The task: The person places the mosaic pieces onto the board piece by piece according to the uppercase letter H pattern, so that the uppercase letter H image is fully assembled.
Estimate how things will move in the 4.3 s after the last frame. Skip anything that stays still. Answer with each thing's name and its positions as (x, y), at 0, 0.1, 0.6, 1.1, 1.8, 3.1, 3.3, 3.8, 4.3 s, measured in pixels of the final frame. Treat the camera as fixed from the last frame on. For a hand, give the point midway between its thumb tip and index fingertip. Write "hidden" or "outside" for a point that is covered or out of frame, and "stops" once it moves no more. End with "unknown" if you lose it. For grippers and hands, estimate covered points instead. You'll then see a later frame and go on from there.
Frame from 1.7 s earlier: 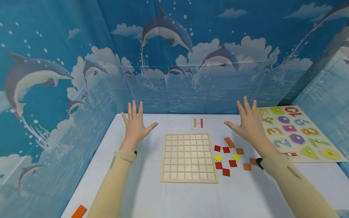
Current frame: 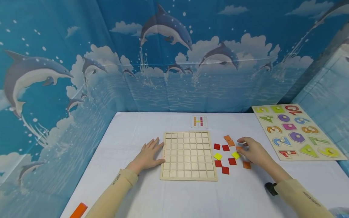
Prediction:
orange square mosaic tile: (239, 150) (239, 150) (240, 149) (239, 149) (230, 146) (175, 140) stops
right hand: (242, 146) (242, 147) (243, 148) (243, 150) (234, 145) (181, 139) (181, 139) (180, 138) (208, 140)

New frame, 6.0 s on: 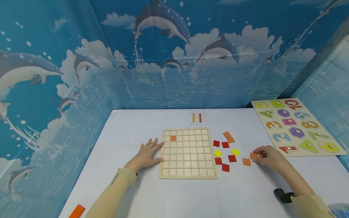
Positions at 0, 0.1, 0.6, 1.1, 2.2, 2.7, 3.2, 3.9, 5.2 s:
orange square mosaic tile: (254, 156) (254, 156) (255, 156) (253, 155) (177, 141) (173, 144) stops
right hand: (259, 156) (259, 156) (260, 157) (258, 154) (181, 140) (179, 143) (181, 143) (237, 153) (248, 158)

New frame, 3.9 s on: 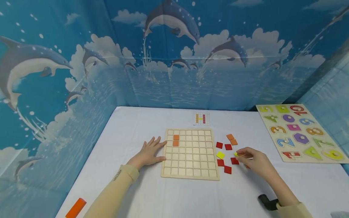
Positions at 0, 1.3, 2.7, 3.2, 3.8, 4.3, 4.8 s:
orange square mosaic tile: hidden (249, 165) (235, 156) (189, 145) (175, 150) stops
right hand: (241, 156) (252, 162) (238, 157) (194, 145) (180, 149) (182, 150) (188, 145)

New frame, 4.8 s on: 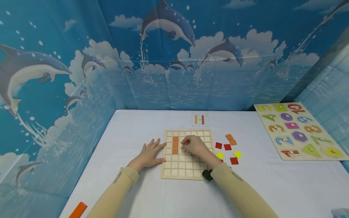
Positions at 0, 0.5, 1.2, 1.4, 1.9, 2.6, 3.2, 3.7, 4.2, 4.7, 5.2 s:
orange square mosaic tile: (233, 142) (233, 142) (233, 142) (232, 142) (232, 142) (232, 142) (231, 140) (194, 147) (175, 157) stops
right hand: (187, 146) (225, 135) (239, 139) (238, 140) (238, 141) (240, 143) (236, 141) (199, 145) (180, 155) stops

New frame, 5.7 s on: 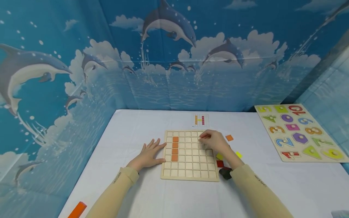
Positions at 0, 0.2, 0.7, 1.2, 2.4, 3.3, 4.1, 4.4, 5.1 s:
orange square mosaic tile: (230, 138) (230, 138) (230, 138) (229, 138) (230, 137) (231, 136) (201, 146) (181, 157) (174, 165)
right hand: (205, 139) (222, 133) (236, 131) (235, 133) (235, 138) (236, 138) (207, 144) (187, 156) (180, 165)

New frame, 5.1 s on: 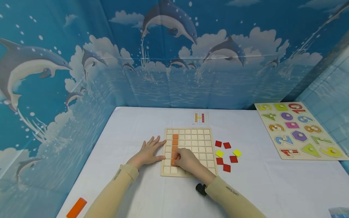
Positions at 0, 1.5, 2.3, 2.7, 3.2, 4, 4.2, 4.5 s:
right hand: (180, 163) (215, 146) (242, 148) (242, 148) (241, 150) (241, 153) (242, 153) (240, 150)

